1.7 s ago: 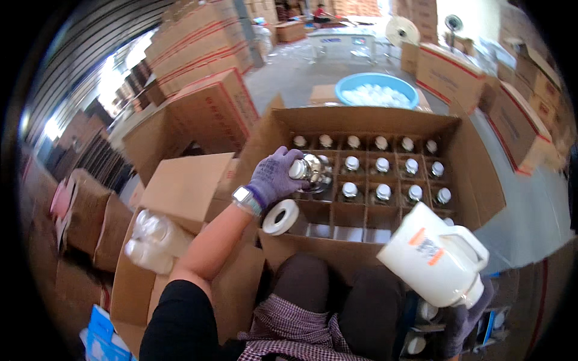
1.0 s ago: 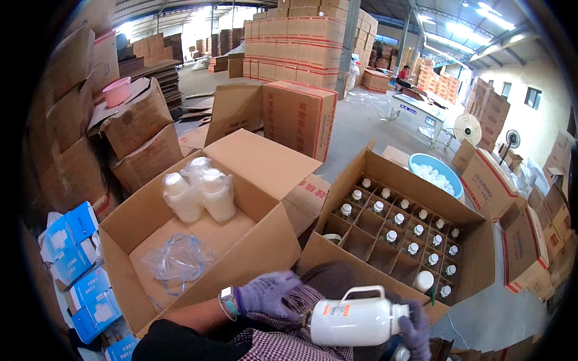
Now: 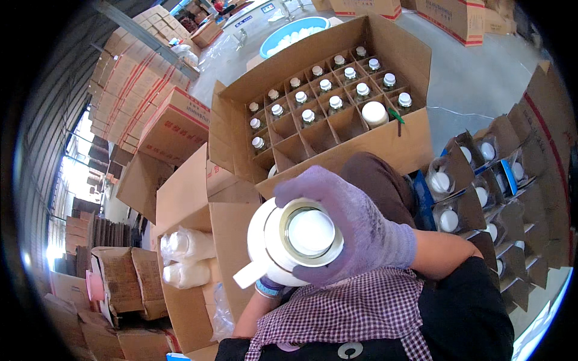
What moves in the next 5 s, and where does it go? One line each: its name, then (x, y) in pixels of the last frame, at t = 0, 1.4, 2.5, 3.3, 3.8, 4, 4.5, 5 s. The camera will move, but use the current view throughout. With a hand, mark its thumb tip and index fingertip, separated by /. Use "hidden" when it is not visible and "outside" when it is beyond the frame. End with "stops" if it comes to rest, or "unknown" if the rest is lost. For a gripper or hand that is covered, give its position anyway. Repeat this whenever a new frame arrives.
white thermos jug shell with handle and orange label: (282, 242) (252, 197) (292, 198) (293, 203) (292, 184) (296, 180) (296, 203) (296, 203)
silver glass vacuum liner: (310, 233) hidden hidden hidden (318, 182) (322, 183) hidden hidden
round white thermos base with black centre: (273, 171) (273, 171) (273, 171) (273, 171) (273, 171) (280, 170) (262, 135) (280, 135)
white thermos cup lid: (375, 114) (344, 149) (333, 246) (335, 239) (337, 235) (338, 236) stops
left hand: (292, 230)/(299, 206) (245, 218)/(256, 204) (298, 168)/(299, 176) (342, 143)/(340, 157) (294, 156)/(301, 158) (278, 169)/(270, 172) (264, 143)/(256, 136) (288, 155)/(269, 140)
right hand: (297, 273)/(282, 195) (354, 165)/(337, 130) (372, 183)/(365, 139) (354, 167)/(346, 148) (338, 190)/(329, 177) (339, 197)/(330, 183) (317, 149)/(303, 116) (297, 161)/(289, 117)

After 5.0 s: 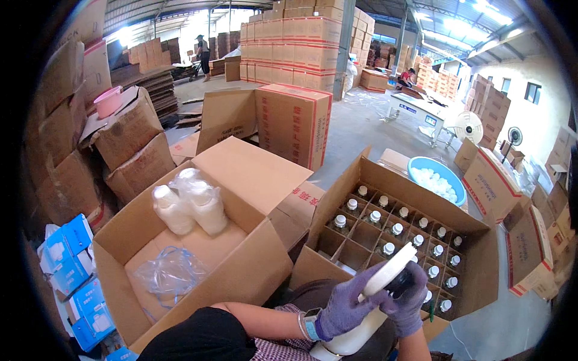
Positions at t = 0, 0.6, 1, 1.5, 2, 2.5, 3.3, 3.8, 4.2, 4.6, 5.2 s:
white thermos jug shell with handle and orange label: (355, 332) (355, 332) (355, 332) (355, 332) (358, 321) (355, 320) (365, 326) (356, 323) (337, 360) outside (337, 355)
round white thermos base with black centre: (391, 272) (388, 280) (397, 272) (390, 288) (373, 296) (365, 303) (356, 300) (351, 299) (345, 334) (327, 343) (338, 330)
left hand: (385, 294)/(381, 264) (398, 316)/(405, 272) (396, 303)/(409, 255) (383, 319)/(405, 296) (367, 296)/(375, 292) (359, 298)/(369, 299) (365, 312)/(374, 303) (352, 285)/(355, 279) (348, 328)/(356, 322) (316, 360)/(341, 343) (319, 352)/(327, 319)
right hand: (375, 293)/(406, 265) (406, 277)/(397, 265) (400, 269)/(403, 256) (393, 287)/(388, 268) (392, 307)/(383, 296) (388, 310)/(376, 306) (381, 303)/(368, 297) (383, 317)/(387, 297) outside/(344, 337) outside/(324, 352) (336, 354)/(338, 317)

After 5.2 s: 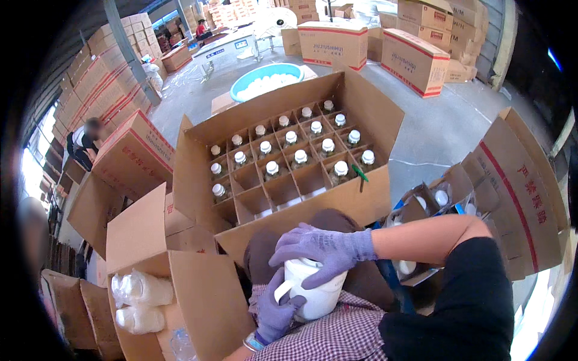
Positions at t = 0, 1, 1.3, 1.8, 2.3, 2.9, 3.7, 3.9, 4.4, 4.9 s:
white thermos jug shell with handle and orange label: (312, 291) (312, 298) (319, 304) (320, 290) (302, 254) (298, 255) (298, 255) (298, 255) (300, 255) (308, 231)
round white thermos base with black centre: (309, 262) (330, 277) (335, 280) (338, 259) (320, 202) (322, 207) hidden hidden hidden hidden
white thermos cup lid: hidden hidden hidden hidden (313, 299) (315, 299) (315, 299) (315, 299) (313, 297) (334, 258)
green T-handle wrench: (360, 173) (365, 277) (327, 266) (336, 257) (356, 152) (357, 169) (357, 181) stops
clear plastic bag: (147, 289) (147, 289) (147, 289) (147, 289) (147, 289) (148, 293) (250, 165) (266, 176) (287, 214) (294, 225)
left hand: (305, 298)/(282, 269) (290, 298)/(302, 269) (297, 292)/(317, 266) (302, 301)/(297, 273) (300, 284)/(276, 256) (141, 308)/(139, 308) (213, 170)/(221, 135) (234, 194)/(221, 177) (284, 250)/(272, 246) (278, 243)/(281, 227)
right hand: (308, 292)/(273, 265) (359, 278)/(344, 264) (369, 287)/(353, 296) (347, 272)/(346, 258) (354, 159)/(359, 153) (354, 171)/(356, 158) (242, 181)/(238, 170) (268, 176)/(263, 168) (327, 226)/(324, 214) (325, 295)/(341, 248)

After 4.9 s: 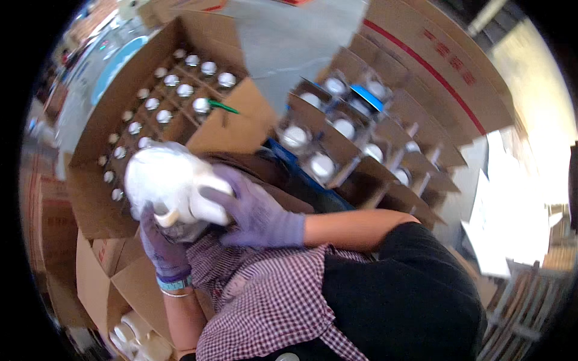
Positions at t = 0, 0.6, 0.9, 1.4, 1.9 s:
white thermos jug shell with handle and orange label: (167, 185) (387, 197) (362, 186) hidden hidden
white thermos cup lid: (211, 199) (431, 219) (378, 179) hidden hidden
clear plastic bag: (167, 185) (386, 200) (361, 183) hidden hidden
white thermos jug with cup lid: hidden hidden hidden (130, 323) (145, 317)
left hand: (158, 210)/(158, 193) (240, 221)/(243, 191) (180, 254)/(173, 225) (136, 330)/(130, 336) (146, 322)/(145, 325)
right hand: (231, 241)/(210, 184) (426, 219)/(436, 204) (365, 185)/(384, 169) (347, 154)/(351, 151) (244, 150)/(237, 140)

